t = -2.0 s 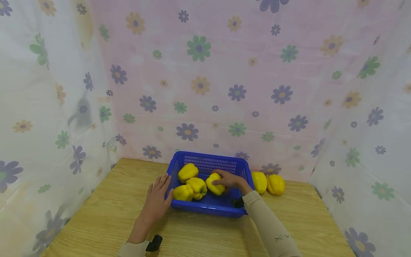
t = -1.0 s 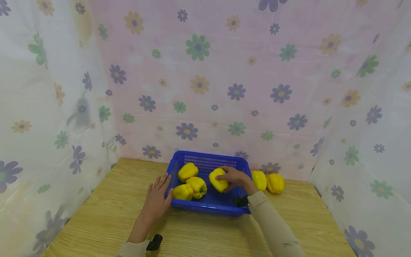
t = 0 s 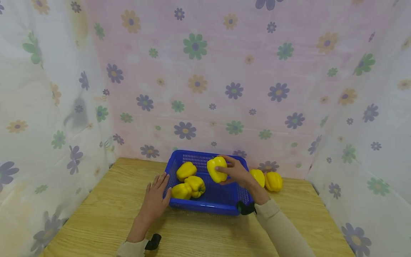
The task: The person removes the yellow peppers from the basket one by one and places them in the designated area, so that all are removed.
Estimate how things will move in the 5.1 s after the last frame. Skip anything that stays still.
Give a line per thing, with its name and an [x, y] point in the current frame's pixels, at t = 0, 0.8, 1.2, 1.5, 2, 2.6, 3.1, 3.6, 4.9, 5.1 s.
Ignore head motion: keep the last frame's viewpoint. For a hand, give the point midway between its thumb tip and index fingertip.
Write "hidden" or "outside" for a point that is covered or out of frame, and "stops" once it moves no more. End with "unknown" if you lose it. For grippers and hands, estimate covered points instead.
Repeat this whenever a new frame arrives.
yellow bell pepper: [218, 169] [229, 174] [239, 175] [244, 179] [260, 182] [278, 195] [286, 202] [290, 202] [293, 188] [293, 188]
right hand: [220, 163] [234, 166] [246, 168] [252, 172] [269, 178] [288, 191] [296, 198] [300, 196] [301, 183] [301, 183]

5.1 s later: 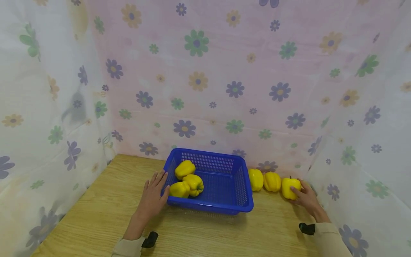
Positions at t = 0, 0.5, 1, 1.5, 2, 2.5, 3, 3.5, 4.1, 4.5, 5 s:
right hand: [300, 183] [299, 181] [301, 180] [302, 181] [308, 177] [287, 173] [252, 181] [225, 190] [212, 182] [205, 182] [202, 181]

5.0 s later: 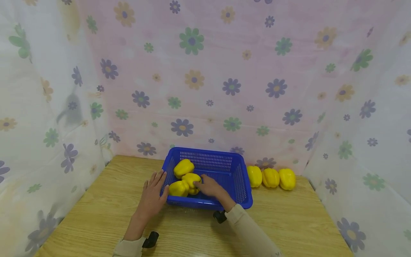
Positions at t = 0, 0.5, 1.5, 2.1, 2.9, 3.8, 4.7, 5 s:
yellow bell pepper: [192, 183] [192, 183] [206, 184] [200, 187] [212, 189] [207, 191] [214, 180] [218, 178]
right hand: [201, 180] [200, 183] [211, 177] [207, 181] [211, 184] [208, 188] [217, 175] [222, 172]

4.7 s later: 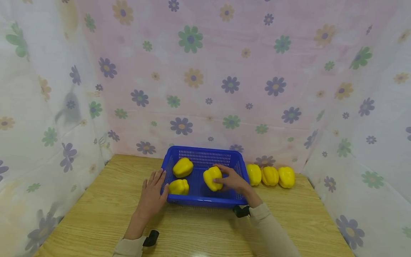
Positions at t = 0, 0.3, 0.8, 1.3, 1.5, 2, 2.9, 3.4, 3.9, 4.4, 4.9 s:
yellow bell pepper: [213, 178] [218, 176] [224, 176] [232, 182] [237, 185] [251, 190] [263, 192] [260, 194] stops
right hand: [216, 174] [222, 170] [230, 169] [239, 175] [245, 178] [260, 184] [272, 187] [267, 188] stops

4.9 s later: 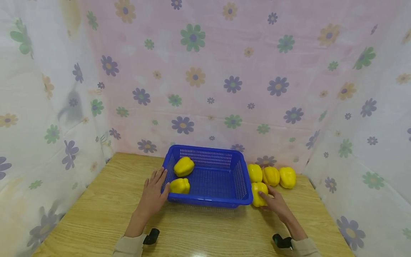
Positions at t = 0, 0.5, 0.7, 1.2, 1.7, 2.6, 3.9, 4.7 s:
yellow bell pepper: [180, 186] [180, 186] [180, 186] [180, 186] [180, 186] [180, 186] [191, 188] [193, 185]
right hand: [265, 190] [265, 190] [267, 190] [268, 184] [228, 182] [190, 176] [190, 187] [195, 180]

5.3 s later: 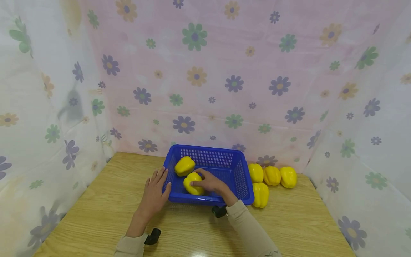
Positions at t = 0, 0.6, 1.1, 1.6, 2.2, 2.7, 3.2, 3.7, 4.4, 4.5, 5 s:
yellow bell pepper: [194, 183] [197, 175] [203, 176] [208, 176] [216, 176] [222, 181] [229, 182] [235, 183] [242, 185] [243, 185] [248, 188]
right hand: [195, 179] [199, 169] [205, 169] [211, 170] [219, 171] [229, 174] [236, 176] [242, 177] [250, 179] [252, 179] [257, 181]

